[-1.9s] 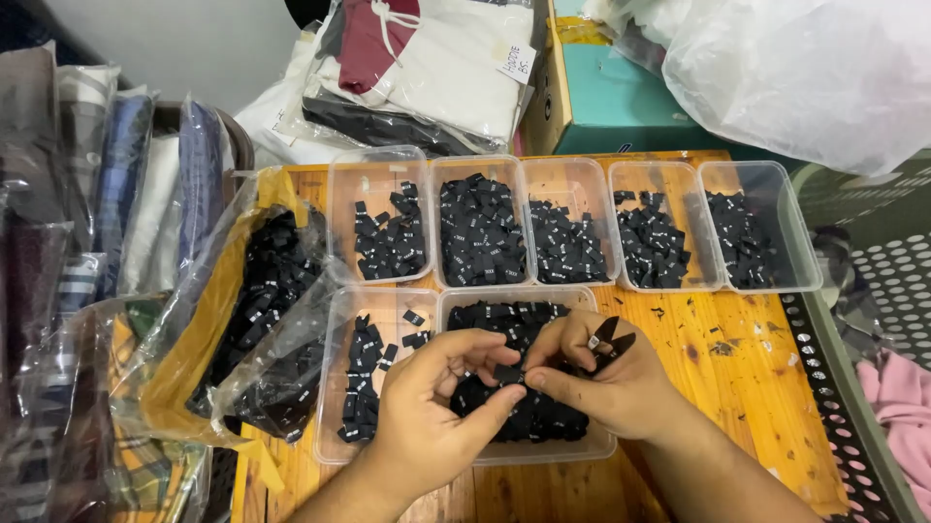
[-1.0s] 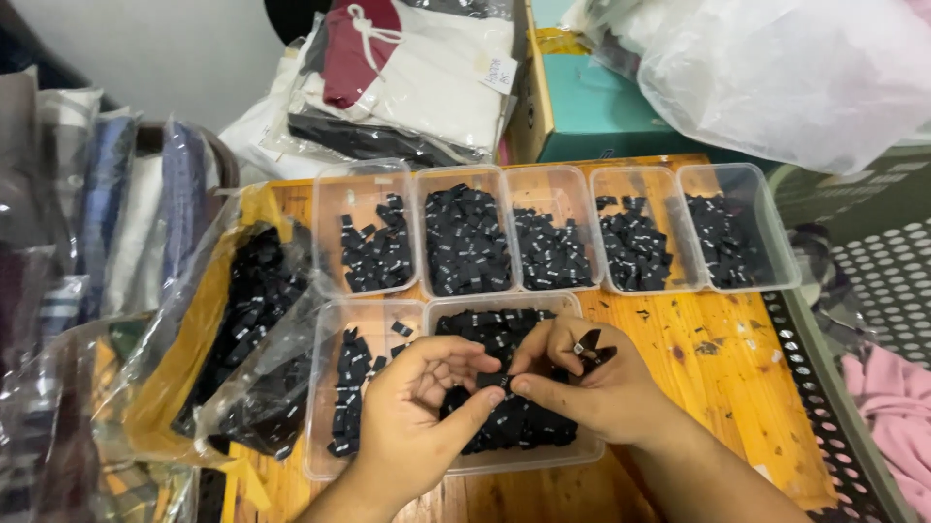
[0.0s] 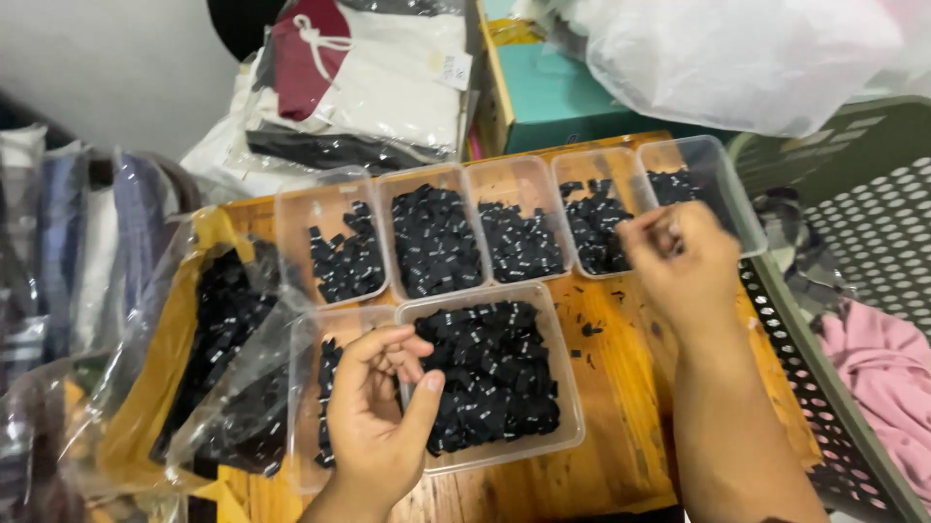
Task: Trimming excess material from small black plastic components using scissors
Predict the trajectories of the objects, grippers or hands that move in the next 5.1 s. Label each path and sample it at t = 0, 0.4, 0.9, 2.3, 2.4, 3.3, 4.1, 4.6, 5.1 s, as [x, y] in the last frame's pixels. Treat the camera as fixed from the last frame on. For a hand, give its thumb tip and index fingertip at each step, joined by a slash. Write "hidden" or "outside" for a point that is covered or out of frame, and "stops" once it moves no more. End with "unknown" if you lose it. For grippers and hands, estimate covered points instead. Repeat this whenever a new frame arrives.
black thread snips: [675, 232] [514, 380] [515, 365] [557, 316] [564, 313] [560, 342] [494, 366] [493, 373] [493, 374]
small black size label: hidden hidden hidden [486, 377] [491, 371] [476, 383] [446, 368] stops
left hand: [434, 371]/[409, 333] [413, 370]/[393, 340] [416, 370]/[399, 343] [478, 399]/[485, 387] [475, 396]/[480, 388] [480, 397]/[479, 371] [444, 371]/[449, 366] [447, 379]/[446, 373] [445, 379]/[445, 375]
right hand: [631, 224]/[661, 255] [520, 378]/[522, 375] [525, 372]/[500, 363] [499, 368]/[549, 348] [506, 363]/[557, 346] [492, 379]/[544, 368] [495, 380]/[487, 362] [494, 389]/[489, 368] [493, 391]/[491, 371]

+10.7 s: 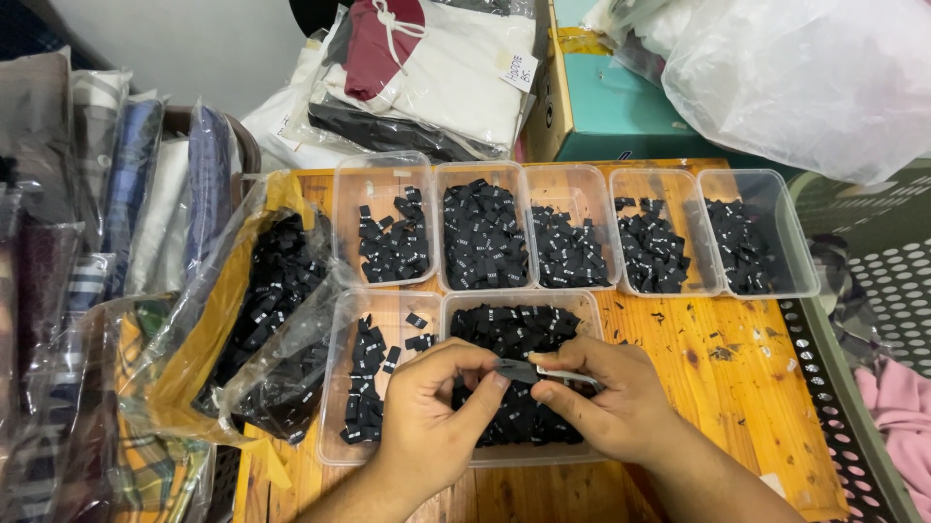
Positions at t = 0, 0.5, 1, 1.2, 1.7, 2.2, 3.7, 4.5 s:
black thread snips: [543, 373] [543, 377] [584, 342] [583, 340] [579, 347] [564, 371] [529, 382] [528, 388]
left hand: [502, 374]/[505, 371] [503, 376]/[506, 372] [503, 370]/[494, 344] [497, 367]/[500, 357] [500, 385]/[517, 334] [525, 391]/[526, 344] [497, 376]/[481, 355] [499, 383]/[484, 367]
right hand: [540, 391]/[541, 369] [542, 395]/[543, 370] [581, 354]/[578, 332] [580, 350]/[574, 331] [559, 367]/[553, 349] [542, 384]/[550, 388] [533, 399]/[510, 381] [535, 405]/[511, 392]

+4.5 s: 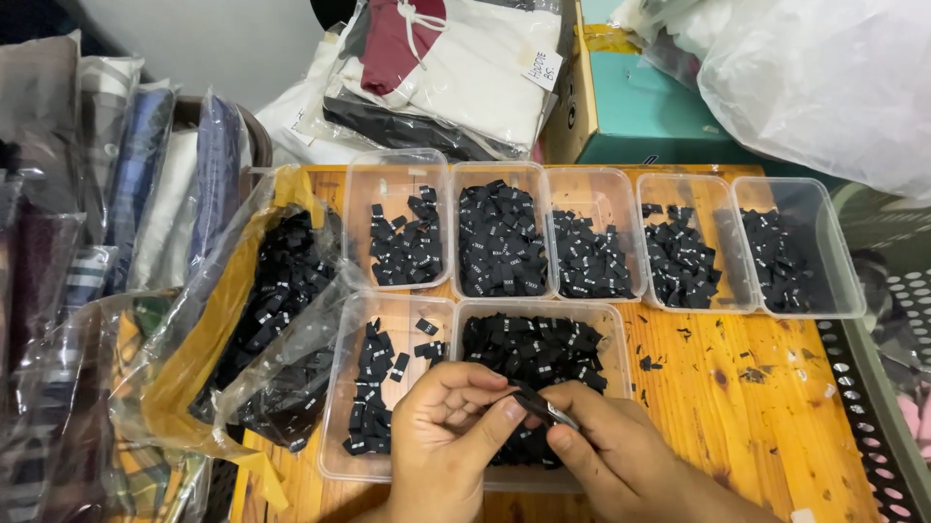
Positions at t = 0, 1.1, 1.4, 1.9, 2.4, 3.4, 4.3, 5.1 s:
black thread snips: [548, 411] [547, 412] [547, 410] [554, 399] [547, 409] [546, 408] [599, 397] [724, 265]
small black size label: [519, 394] [518, 396] [517, 392] [517, 390] [517, 395] [518, 395] [547, 413] hidden
left hand: [517, 404]/[501, 385] [517, 404]/[501, 389] [515, 402]/[500, 387] [519, 402]/[501, 384] [518, 405]/[500, 387] [518, 402]/[501, 387] [564, 428]/[538, 400] [482, 384]/[486, 383]
right hand: [557, 432]/[529, 413] [554, 435]/[528, 416] [552, 433]/[527, 414] [570, 419]/[545, 420] [556, 429]/[532, 423] [556, 429]/[532, 423] [568, 407]/[571, 410] [702, 277]/[711, 271]

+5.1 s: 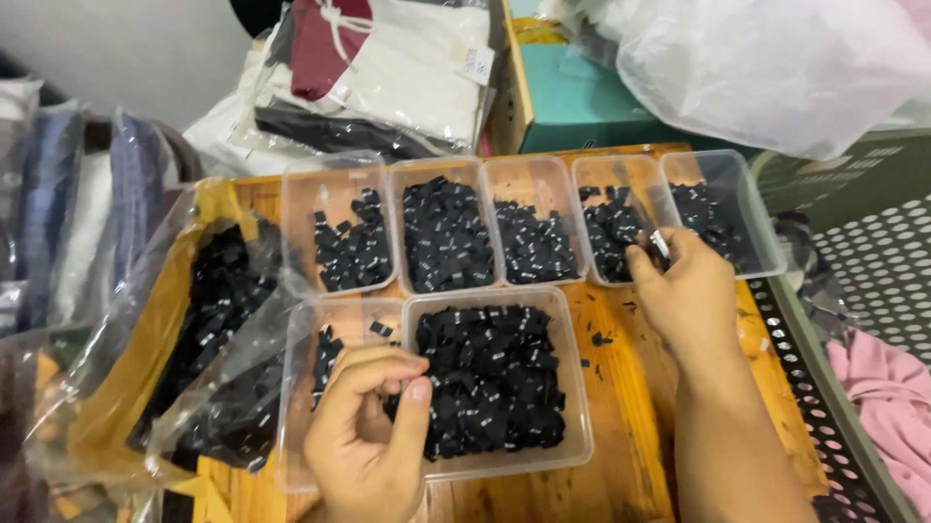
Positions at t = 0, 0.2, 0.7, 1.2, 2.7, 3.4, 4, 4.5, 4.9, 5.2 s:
black thread snips: [653, 237] [612, 276] [562, 321] [496, 364] [566, 338] [531, 362] [515, 366] [505, 383] stops
small black size label: hidden hidden hidden hidden [491, 382] [467, 376] [449, 360] [453, 375] stops
left hand: [418, 375]/[421, 374] [409, 373]/[415, 372] [447, 417]/[447, 417] [462, 422]/[452, 424] [483, 399]/[483, 371] [460, 385]/[458, 373] [450, 376]/[436, 349] [450, 384]/[454, 374] stops
right hand: [635, 250]/[643, 244] [575, 287]/[594, 289] [527, 350]/[564, 347] [497, 382]/[512, 360] [508, 383]/[563, 366] [536, 376]/[516, 358] [520, 381]/[504, 368] [509, 403]/[497, 379] stops

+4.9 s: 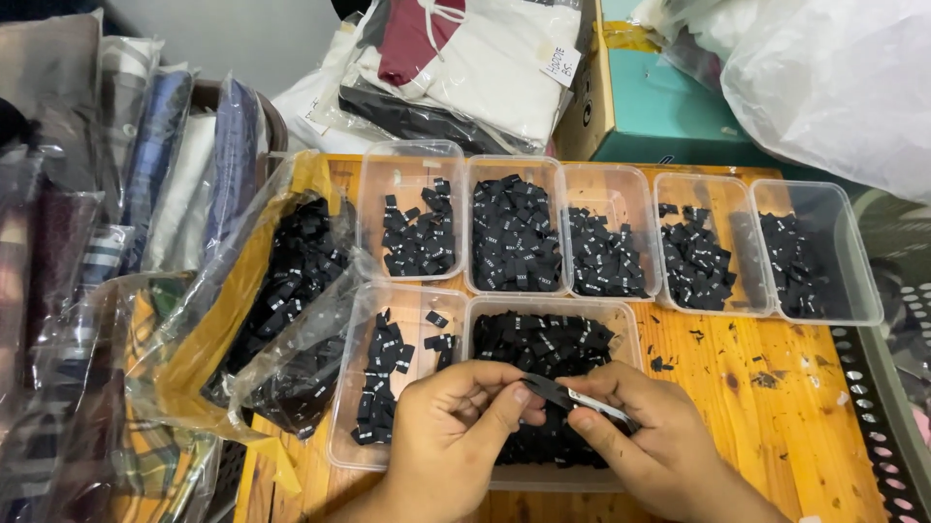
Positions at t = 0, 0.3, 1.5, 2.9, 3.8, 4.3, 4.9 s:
black thread snips: [573, 398] [573, 398] [574, 402] [578, 401] [576, 404] [583, 393] [600, 375]
left hand: [524, 392]/[529, 383] [524, 392]/[528, 385] [524, 392]/[529, 392] [530, 399]/[534, 395] [533, 402]/[534, 401] [523, 390]/[527, 377] [510, 393]/[534, 366]
right hand: [576, 416]/[562, 393] [575, 416]/[562, 395] [576, 416]/[563, 392] [581, 418]/[566, 390] [576, 419]/[564, 395] [587, 409]/[571, 386] [603, 392]/[591, 370]

